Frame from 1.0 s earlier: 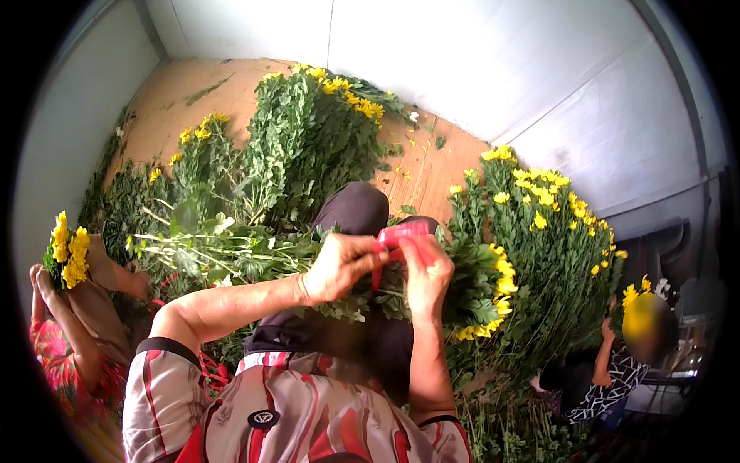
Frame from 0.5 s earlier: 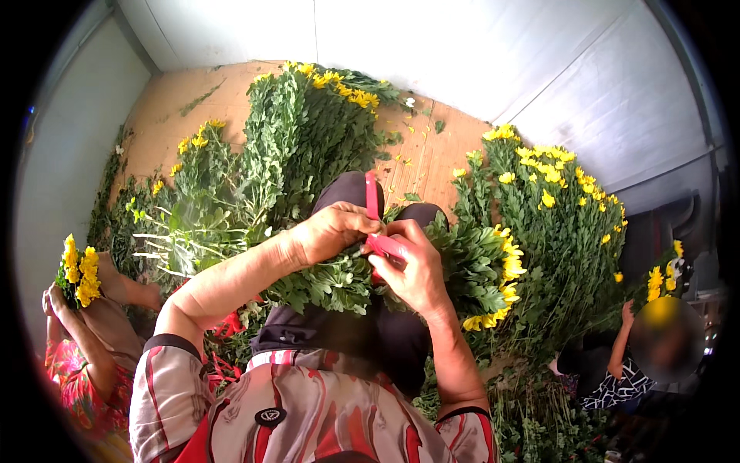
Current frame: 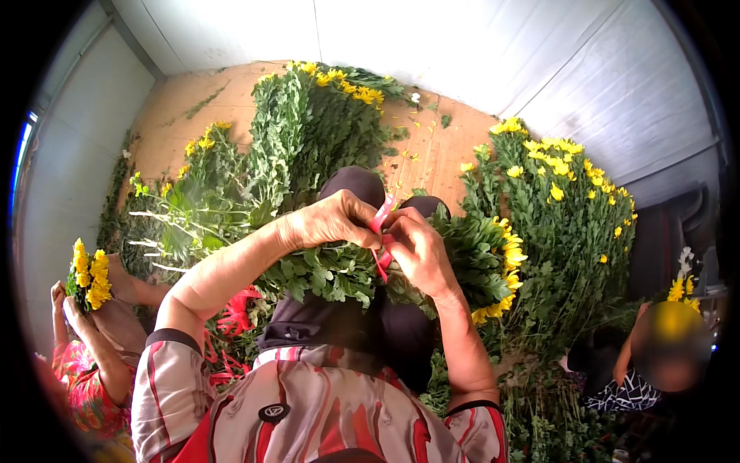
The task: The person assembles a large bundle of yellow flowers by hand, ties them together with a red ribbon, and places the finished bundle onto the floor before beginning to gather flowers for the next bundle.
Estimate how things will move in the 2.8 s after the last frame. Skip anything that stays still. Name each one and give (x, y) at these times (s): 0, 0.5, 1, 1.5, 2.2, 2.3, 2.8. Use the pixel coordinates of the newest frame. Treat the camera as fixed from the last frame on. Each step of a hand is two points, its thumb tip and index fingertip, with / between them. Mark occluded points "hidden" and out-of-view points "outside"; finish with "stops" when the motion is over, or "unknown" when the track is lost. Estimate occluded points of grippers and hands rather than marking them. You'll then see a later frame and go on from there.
bundle of yellow flowers: (347, 257) (343, 261) (348, 267) (340, 273) (337, 265) (334, 265) (312, 251)
red ribbon: (382, 235) (381, 238) (372, 266) (371, 256) (375, 262) (371, 269) (396, 258)
left hand: (374, 252)/(380, 245) (376, 227)/(374, 218) (376, 200)/(369, 228) (379, 266)/(378, 262) (375, 248)/(383, 239) (377, 251)/(383, 239) (373, 295)/(367, 284)
right hand: (391, 241)/(392, 233) (392, 232)/(390, 230) (385, 294)/(391, 293) (391, 256)/(395, 252) (394, 248)/(390, 234) (396, 253)/(393, 238) (420, 247)/(422, 245)

